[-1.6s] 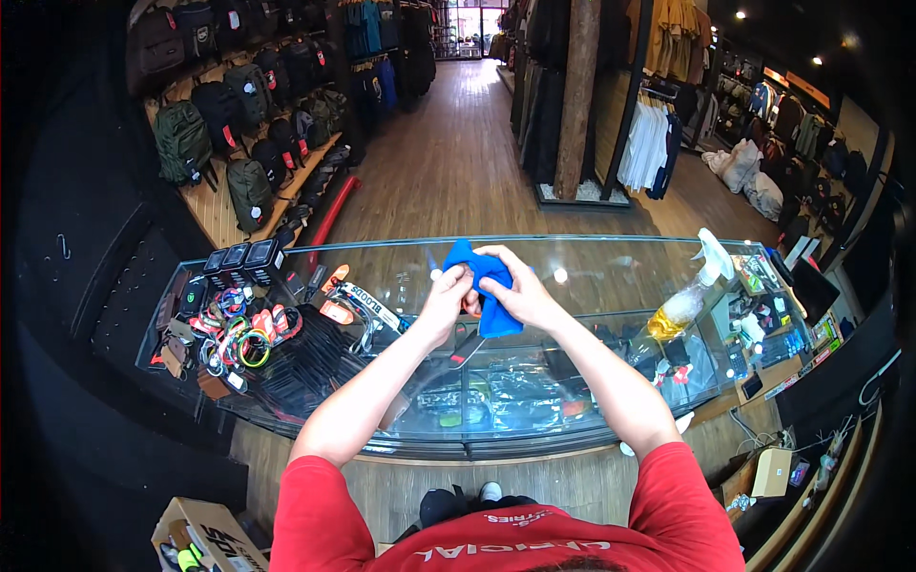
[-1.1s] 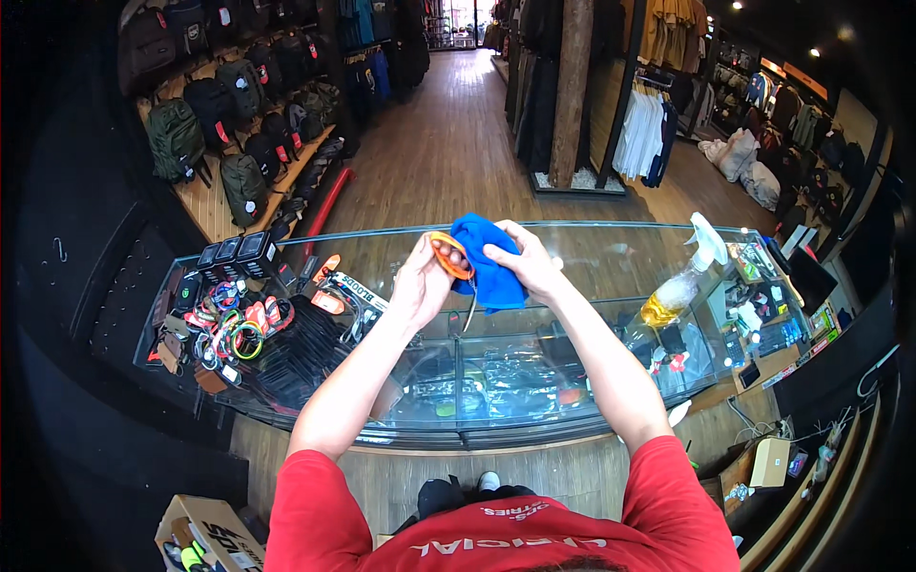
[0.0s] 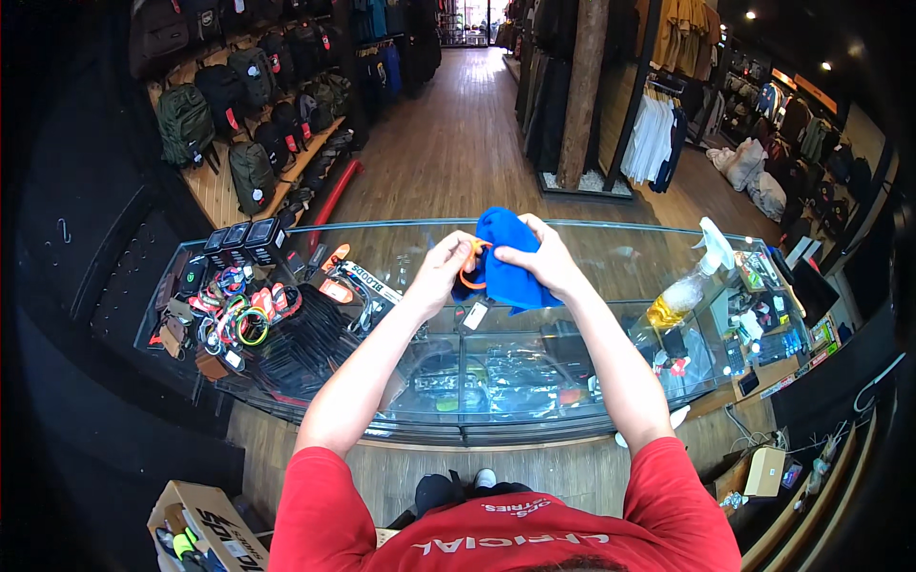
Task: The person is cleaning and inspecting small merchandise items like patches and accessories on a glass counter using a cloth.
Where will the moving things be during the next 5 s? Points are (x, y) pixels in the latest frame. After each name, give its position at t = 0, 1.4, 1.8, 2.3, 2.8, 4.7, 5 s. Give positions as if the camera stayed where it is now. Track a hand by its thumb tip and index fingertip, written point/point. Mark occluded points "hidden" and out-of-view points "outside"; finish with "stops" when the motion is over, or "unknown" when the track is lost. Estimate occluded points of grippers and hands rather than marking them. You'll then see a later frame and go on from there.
blue cleaning cloth: (510, 262) (495, 259) (502, 257) (505, 263) (509, 271) (566, 275) (582, 295)
orange wristband with tag: (471, 266) (465, 274) (469, 265) (474, 254) (481, 258) (446, 229) (456, 227)
left hand: (468, 240)/(478, 249) (473, 245)/(478, 253) (475, 256)/(484, 258) (470, 250)/(478, 247) (465, 242)/(484, 234) (434, 221)/(434, 208) (452, 236)/(448, 206)
right hand: (497, 253)/(508, 231) (495, 254)/(496, 224) (510, 267)/(500, 251) (508, 246)/(500, 221) (505, 243)/(492, 228) (563, 283)/(585, 251) (473, 281)/(494, 244)

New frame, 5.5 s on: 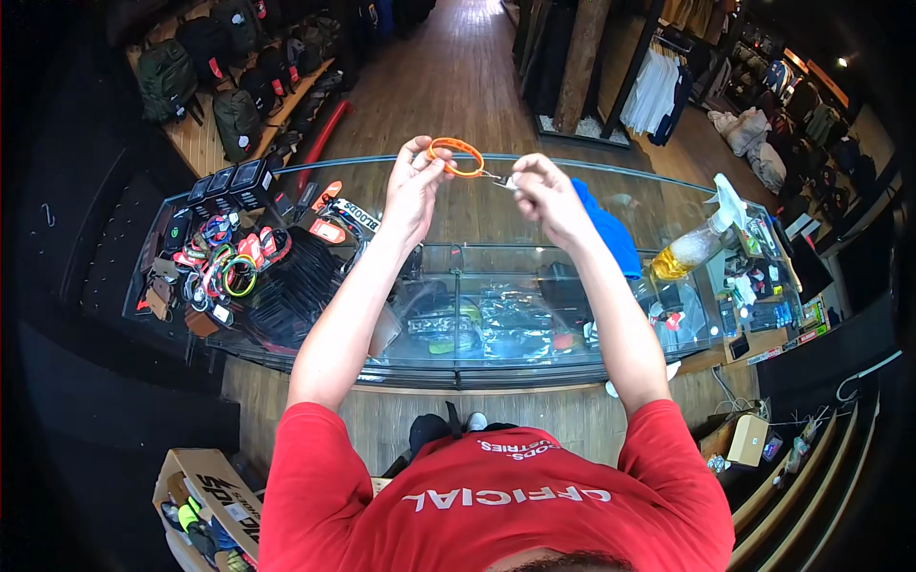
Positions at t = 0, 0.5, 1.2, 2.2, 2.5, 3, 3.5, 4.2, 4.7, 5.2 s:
blue cleaning cloth: (608, 232) (608, 232) (608, 232) (608, 232) (608, 232) (608, 232) (589, 254) (623, 219) (494, 321) (463, 203)
orange wristband with tag: (455, 157) (463, 162) (498, 178) (498, 210) (534, 211) (549, 197) stops
black and red wristband with tag: hidden hidden hidden hidden hidden hidden hidden (233, 158) (421, 111) (496, 167)
left hand: (438, 157)/(431, 140) (455, 158)/(454, 136) (489, 198)/(493, 179) (478, 191)/(478, 190) (491, 223)/(491, 206) (445, 173)/(447, 159) (240, 272)/(236, 262) (240, 159)/(239, 155) (433, 144)/(420, 90) (486, 213)/(495, 167)
right hand: (513, 181)/(511, 172) (515, 198)/(505, 187) (510, 177)/(509, 161) (506, 206)/(503, 199) (542, 200)/(545, 198) (572, 187)/(575, 168) (608, 230)/(602, 190) (638, 154)/(653, 132) (547, 181)/(541, 161) (514, 189)/(529, 175)

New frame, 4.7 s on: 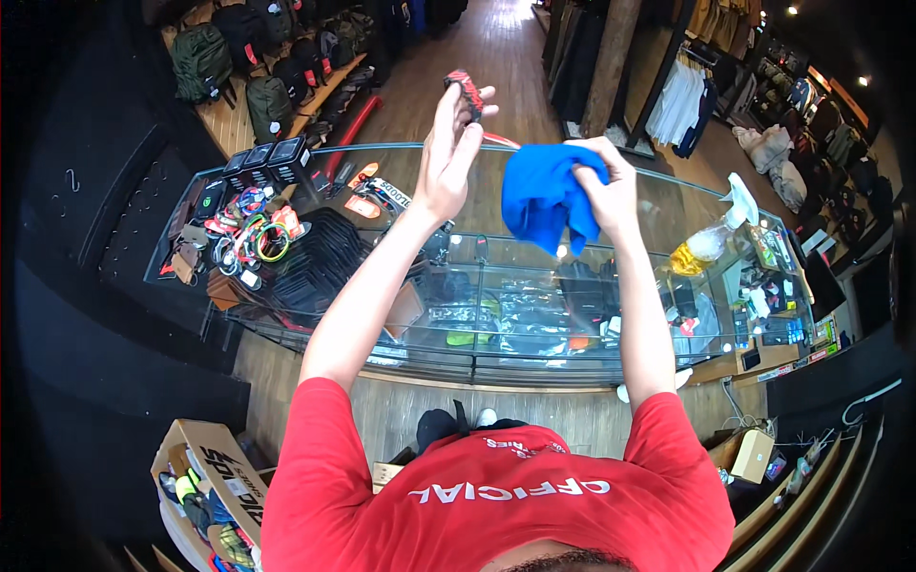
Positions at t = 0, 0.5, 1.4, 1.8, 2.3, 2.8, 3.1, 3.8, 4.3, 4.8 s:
blue cleaning cloth: (550, 194) (525, 138) (512, 161) (499, 180) (502, 200) (507, 196) (505, 197) (498, 177) (496, 198) (480, 168)
black and red wristband with tag: (464, 97) (529, 154) (530, 169) (530, 164) (523, 170) (530, 176) (523, 170) (524, 175) (525, 179) (533, 166)
left hand: (474, 126)/(463, 78) (518, 195)/(528, 155) (511, 189)/(537, 171) (480, 162)/(531, 163) (478, 155)/(528, 164) (489, 162)/(530, 177) (485, 157)/(529, 165) (492, 164)/(534, 181) (481, 154)/(532, 175) (488, 157)/(536, 172)
right hand: (574, 171)/(570, 153) (544, 177)/(558, 164) (548, 175)/(554, 164) (535, 187)/(538, 174) (523, 205)/(524, 193) (531, 201)/(533, 188) (530, 205)/(532, 195) (538, 180)/(546, 173) (525, 204)/(533, 193) (549, 180)/(559, 175)

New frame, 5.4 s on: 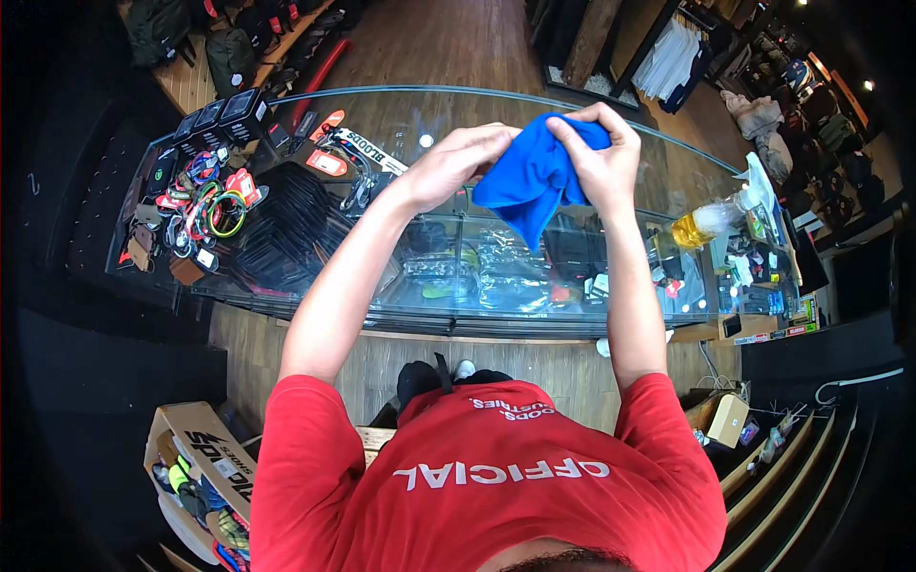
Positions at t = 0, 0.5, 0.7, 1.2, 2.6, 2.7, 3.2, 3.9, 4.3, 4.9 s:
blue cleaning cloth: (534, 174) (535, 189) (546, 184) (532, 200) (545, 212) (541, 202) (546, 178) (536, 199) (537, 187) (542, 185)
black and red wristband with tag: (535, 125) (535, 131) (535, 131) (536, 132) (523, 137) (529, 135) (503, 163) (537, 142) (511, 120) (540, 129)
left hand: (504, 132)/(534, 134) (500, 184)/(532, 126) (502, 201)/(548, 151) (491, 161)/(537, 124) (477, 106)/(527, 117) (483, 112)/(529, 123) (508, 147)/(534, 134) (506, 174)/(536, 152) (481, 114)/(526, 113) (515, 149)/(540, 139)
right hand: (547, 127)/(562, 127) (532, 154)/(546, 143) (554, 130)/(567, 128) (531, 167)/(545, 156) (532, 191)/(545, 178) (528, 178)/(543, 165) (555, 134)/(570, 134) (538, 163)/(549, 154) (558, 136)/(559, 136) (553, 138)/(570, 133)

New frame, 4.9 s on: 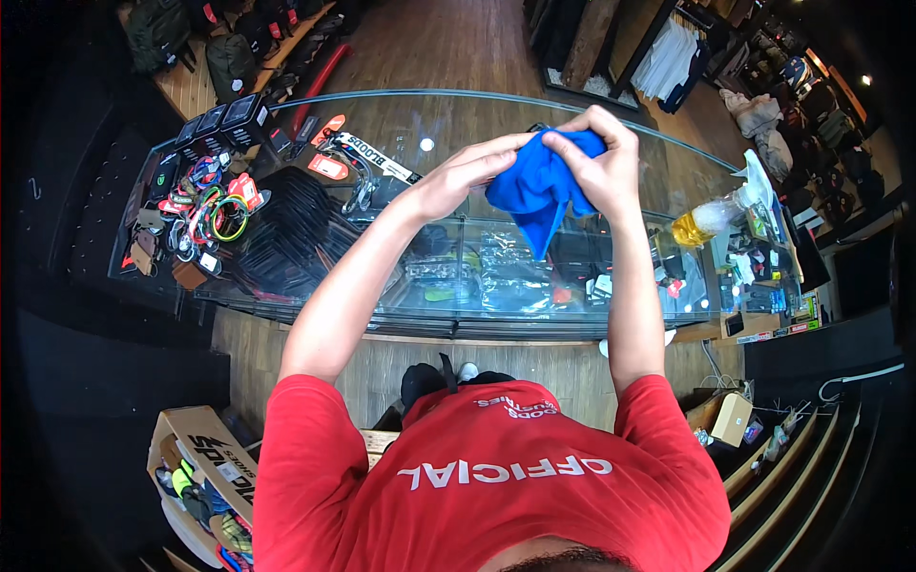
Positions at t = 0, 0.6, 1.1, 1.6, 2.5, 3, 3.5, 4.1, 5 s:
blue cleaning cloth: (541, 186) (536, 191) (545, 198) (549, 211) (536, 190) (534, 190) (554, 226) (540, 221) (655, 222)
black and red wristband with tag: (538, 130) (541, 126) (526, 147) (531, 150) (514, 130) (534, 131) (545, 156) (515, 175) (503, 122)
left hand: (513, 150)/(538, 140) (503, 151)/(537, 130) (516, 148)/(534, 135) (523, 155)/(525, 153) (507, 144)/(519, 130) (505, 173)/(534, 133) (492, 192)/(532, 190) (490, 185)/(515, 181) (493, 142)/(503, 124)
right hand: (551, 139)/(567, 134) (539, 152)/(552, 140) (547, 153)/(545, 141) (553, 154)/(545, 148) (540, 146)/(554, 135) (531, 151)/(548, 141) (549, 161)/(555, 155) (539, 165)/(542, 161) (647, 188)/(652, 175)

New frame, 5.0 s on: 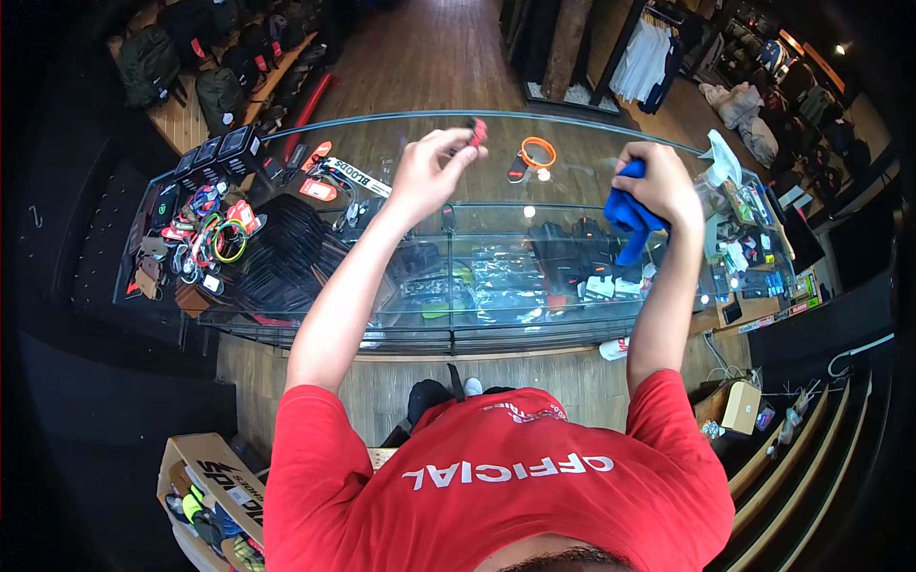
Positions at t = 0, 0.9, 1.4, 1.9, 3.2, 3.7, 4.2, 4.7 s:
blue cleaning cloth: (631, 214) (608, 209) (611, 208) (609, 209) (557, 206) (494, 175) (509, 226) (494, 181)
black and red wristband with tag: (478, 134) (515, 146) (515, 146) (515, 146) (515, 146) hidden hidden hidden
green and white wristband: hidden hidden hidden (237, 201) (407, 137) (484, 118) (473, 144) (478, 131)
left hand: (469, 154)/(478, 137) (459, 143)/(462, 135) (239, 226)/(239, 217) (223, 202)/(225, 186) (370, 138)/(410, 117) (452, 130)/(487, 119) (437, 126)/(482, 117) (444, 135)/(492, 131)
right hand: (621, 183)/(624, 169) (602, 169)/(610, 163) (598, 172)/(607, 162) (600, 174)/(608, 164) (568, 166)/(568, 161) (493, 130)/(508, 125) (499, 189)/(502, 174) (491, 143)/(504, 135)

